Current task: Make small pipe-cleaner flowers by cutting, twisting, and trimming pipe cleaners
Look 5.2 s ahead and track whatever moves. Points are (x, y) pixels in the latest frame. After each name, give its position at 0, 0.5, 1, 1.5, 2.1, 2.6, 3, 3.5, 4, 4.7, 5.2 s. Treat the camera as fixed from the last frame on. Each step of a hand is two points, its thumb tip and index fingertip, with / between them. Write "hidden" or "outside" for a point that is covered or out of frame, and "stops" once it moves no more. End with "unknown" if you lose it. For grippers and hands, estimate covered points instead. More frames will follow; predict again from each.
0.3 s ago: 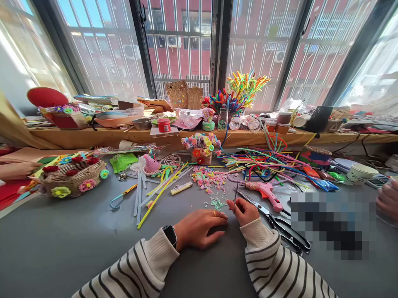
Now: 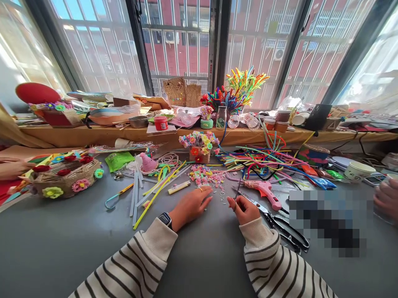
small silver scissors: (237, 196) (241, 194) (238, 194) (239, 195) (238, 195) (236, 197) (235, 196) (235, 196) (232, 199) (226, 194) (225, 195)
left hand: (212, 200)/(215, 192) (223, 213)/(230, 204) (222, 202)/(224, 189) (218, 200)/(217, 189) (202, 193)/(206, 187) (206, 195)/(207, 185) (209, 192)/(213, 185) (205, 184)/(216, 184) (217, 207)/(219, 190) (215, 217)/(216, 197) (210, 221)/(212, 203)
right hand: (229, 198)/(233, 210) (232, 197)/(235, 209) (230, 199)/(235, 211) (230, 199)/(234, 211) (229, 200)/(232, 211) (228, 201)/(233, 213) (227, 201)/(232, 213) (227, 202)/(231, 214) (224, 204)/(227, 210) (222, 197)/(224, 202) (225, 199)/(225, 198)

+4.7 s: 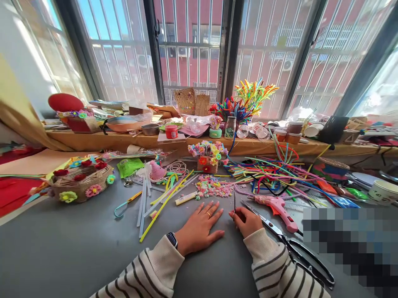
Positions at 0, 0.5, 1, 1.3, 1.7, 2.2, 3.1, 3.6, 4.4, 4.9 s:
small silver scissors: (235, 207) (234, 207) (229, 212) stops
left hand: (224, 233)/(225, 210) (218, 236)/(220, 216) (234, 247)/(235, 214) (234, 247)/(235, 217) (233, 248)/(236, 219) (233, 248)/(236, 220) (232, 179)/(234, 175) (232, 170)/(235, 169) (236, 168)/(236, 168) (239, 168)/(239, 169)
right hand: (231, 210)/(233, 215) (234, 213)/(233, 212) (235, 214)/(231, 213) (239, 206)/(236, 207) (250, 194)/(244, 185) (243, 176)/(236, 172) (244, 173)/(243, 171) (243, 176)/(241, 172) stops

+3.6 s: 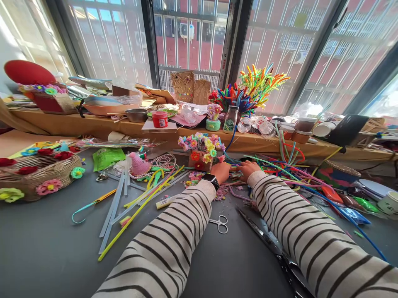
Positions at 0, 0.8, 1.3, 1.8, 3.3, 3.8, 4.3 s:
pink pipe cleaner: hidden hidden hidden hidden (201, 174) (212, 182) (231, 211)
pale yellow pipe cleaner: hidden hidden hidden hidden (184, 169) (195, 183) (215, 199)
left hand: (228, 171)/(231, 168) (233, 168)/(233, 168) (236, 168)/(236, 169) (235, 167)/(235, 168) (138, 194)/(143, 193) (147, 211)/(151, 212) (151, 215)/(153, 216)

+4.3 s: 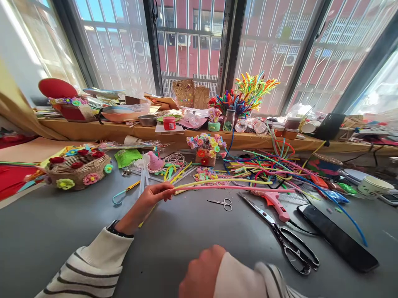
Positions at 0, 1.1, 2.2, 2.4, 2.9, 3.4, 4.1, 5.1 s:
pink pipe cleaner: (233, 188) (247, 196) (240, 196) (234, 194) (226, 218) (212, 203) (211, 203) (207, 201)
pale yellow pipe cleaner: (221, 180) (246, 193) (197, 169) (190, 164) (213, 168) (207, 166) (216, 166) (207, 167)
left hand: (175, 192)/(176, 194) (211, 209)/(210, 217) (200, 190)/(199, 196) (195, 187)/(196, 190) (198, 191)/(198, 188) (198, 191)/(198, 185) (200, 193)/(199, 193) (194, 192)/(195, 195)

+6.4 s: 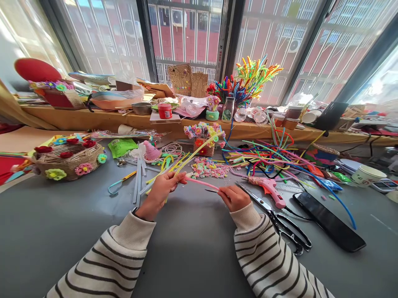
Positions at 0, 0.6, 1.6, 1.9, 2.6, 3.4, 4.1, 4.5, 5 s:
large black-handled scissors: (271, 214) (271, 214) (272, 214) (266, 217) (227, 187) (228, 189) (237, 185) stops
pink pipe cleaner: (204, 184) (204, 185) (207, 170) (207, 170) (187, 155) (199, 160) (216, 175) stops
pale yellow pipe cleaner: (192, 156) (191, 157) (188, 149) (190, 148) (156, 146) (177, 141) (204, 162) (209, 162) (219, 169)
left hand: (185, 175)/(185, 181) (187, 176)/(187, 180) (185, 175)/(186, 174) (185, 175)/(186, 174) (170, 167)/(169, 169) (178, 171)/(179, 170) (192, 181)/(193, 186) (194, 185)/(196, 184) (193, 183)/(195, 188)
right hand: (220, 192)/(217, 189) (219, 192)/(218, 190) (289, 237)/(283, 227) (279, 246)/(276, 240) (244, 207)/(228, 213) (254, 205)/(232, 217) (265, 202)/(238, 212) (262, 204)/(236, 210) (254, 200)/(240, 208)

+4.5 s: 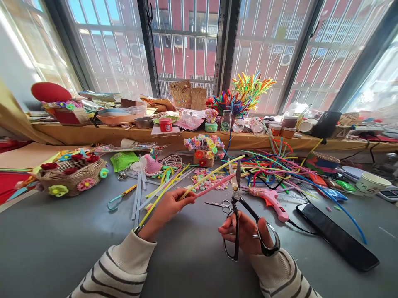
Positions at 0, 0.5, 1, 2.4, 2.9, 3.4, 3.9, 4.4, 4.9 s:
large black-handled scissors: (237, 196) (237, 196) (237, 199) (275, 228) (276, 231) stops
pink pipe cleaner: (215, 186) (215, 186) (211, 187) (205, 209) stops
pale yellow pipe cleaner: (208, 175) (219, 181) (217, 181) (210, 205) (207, 178) (224, 197) (208, 198) (210, 200) (211, 202)
left hand: (194, 199)/(196, 197) (193, 196)/(195, 202) (191, 195)/(192, 199) (183, 205)/(187, 204) (182, 192)/(180, 198) (202, 202)/(204, 204) (197, 198)/(196, 191) (196, 196)/(196, 193) (197, 198)/(197, 198)
right hand: (262, 219)/(236, 225) (255, 214)/(241, 222) (252, 220)/(242, 228) (280, 245)/(290, 249) (280, 241)/(281, 233) (234, 188)/(231, 193) (222, 199)/(219, 202) (223, 198)/(221, 204) (226, 196)/(226, 199)

